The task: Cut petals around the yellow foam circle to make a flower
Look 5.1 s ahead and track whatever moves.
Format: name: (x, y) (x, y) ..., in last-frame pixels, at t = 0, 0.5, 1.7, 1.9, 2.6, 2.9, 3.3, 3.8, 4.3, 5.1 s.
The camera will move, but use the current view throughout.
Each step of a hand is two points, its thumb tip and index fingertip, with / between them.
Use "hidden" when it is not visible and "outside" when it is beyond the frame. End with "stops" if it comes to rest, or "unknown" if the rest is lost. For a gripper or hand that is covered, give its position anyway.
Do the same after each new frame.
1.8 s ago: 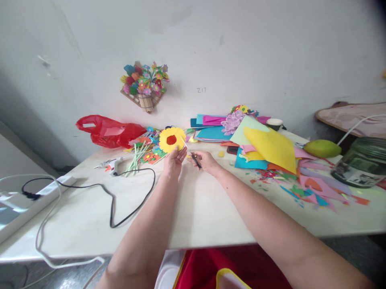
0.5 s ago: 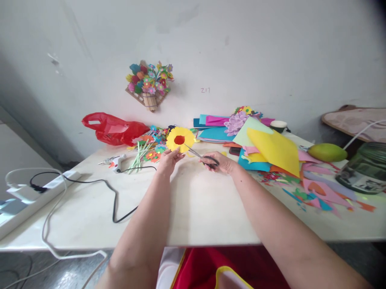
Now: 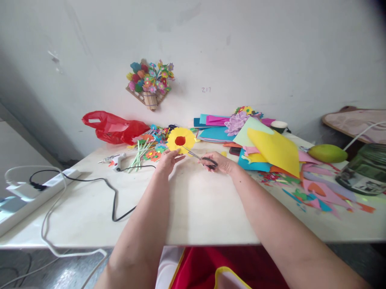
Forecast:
right hand: (200, 162)/(202, 166) (198, 163)/(198, 167) (198, 162)/(198, 167) (198, 163)/(197, 166) (198, 164)/(197, 166) (198, 164)/(196, 166) (198, 164)/(196, 166) (197, 161)/(195, 165) (193, 160)/(194, 160) (190, 161)/(192, 160)

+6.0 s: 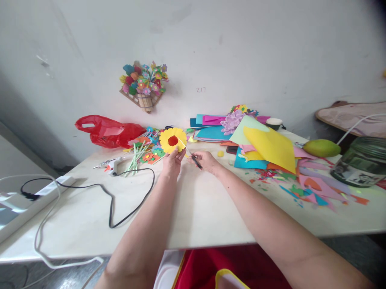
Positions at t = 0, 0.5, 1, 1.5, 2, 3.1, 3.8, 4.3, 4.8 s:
yellow foam flower on orange cone: (173, 141) (173, 141) (172, 141) (172, 141) (173, 140) (181, 140) (183, 141) (185, 141) (182, 141)
black-handled scissors: (192, 157) (191, 156) (191, 156) (190, 156) (191, 156) (200, 161) stops
left hand: (179, 147)/(176, 145) (179, 147)/(176, 145) (178, 147)/(176, 146) (178, 148)/(177, 146) (177, 148)/(176, 146) (179, 146)/(181, 147) (188, 149)/(188, 148) stops
right hand: (187, 161)/(189, 161) (187, 161)/(189, 161) (187, 162)/(189, 160) (186, 161)/(189, 161) (185, 161)/(187, 160) (193, 150)/(190, 153) (192, 153)/(193, 157) (192, 156)/(193, 159) (192, 159)/(191, 161)

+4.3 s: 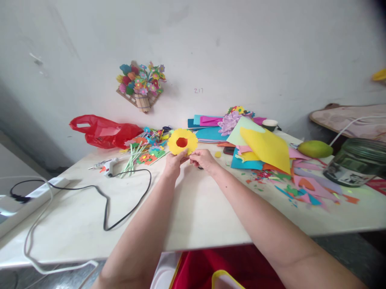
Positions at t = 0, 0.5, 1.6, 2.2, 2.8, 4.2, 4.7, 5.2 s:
yellow foam flower on orange cone: (182, 142) (179, 142) (183, 140) (173, 150) (170, 150) (174, 145) (175, 146) (184, 150)
black-handled scissors: (198, 164) (197, 164) (196, 163) (205, 160) (202, 159) (199, 158) (201, 152) (203, 144)
left hand: (188, 150)/(188, 150) (187, 149)/(187, 148) (158, 141)/(168, 151) (165, 144)/(177, 148) (160, 146)/(176, 146) (180, 152)/(177, 148) (180, 152)/(175, 146) (187, 156)/(183, 149)
right hand: (189, 157)/(190, 160) (189, 160)/(188, 162) (188, 153)/(189, 153) (183, 163)/(184, 166) (176, 168)/(179, 166) (203, 161)/(204, 158) (201, 156)/(201, 155) (196, 148)/(201, 142)

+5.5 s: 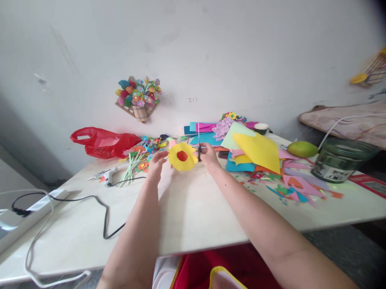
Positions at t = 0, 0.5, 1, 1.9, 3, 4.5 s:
yellow foam flower on orange cone: (182, 157) (183, 159) (178, 166) (181, 163) (177, 157) (182, 165)
black-handled scissors: (199, 147) (199, 148) (192, 154) (195, 150) (191, 154) (190, 157)
left hand: (167, 157)/(167, 154) (172, 149)/(173, 150) (180, 157)/(178, 159) (177, 153)/(178, 161) (179, 155)/(175, 157) (178, 155)/(173, 151)
right hand: (193, 152)/(198, 146) (192, 151)/(198, 145) (187, 158)/(192, 152) (191, 156)/(195, 150) (186, 158)/(190, 152) (186, 162)/(188, 155)

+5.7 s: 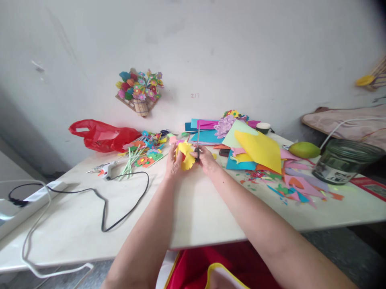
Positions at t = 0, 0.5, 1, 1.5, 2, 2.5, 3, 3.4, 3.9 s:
yellow foam flower on orange cone: (185, 156) (184, 158) (181, 156) (181, 154) (174, 152) stops
black-handled scissors: (198, 149) (196, 150) (193, 151) (192, 152) (192, 160) (191, 162) stops
left hand: (181, 151)/(176, 145) (179, 158)/(174, 145) (176, 155)/(174, 157) unknown
right hand: (191, 153)/(194, 146) (190, 155)/(192, 148) (188, 155)/(190, 149) (185, 157)/(188, 151) (186, 160)/(186, 162) (184, 163)/(187, 166) (183, 161)/(186, 165) stops

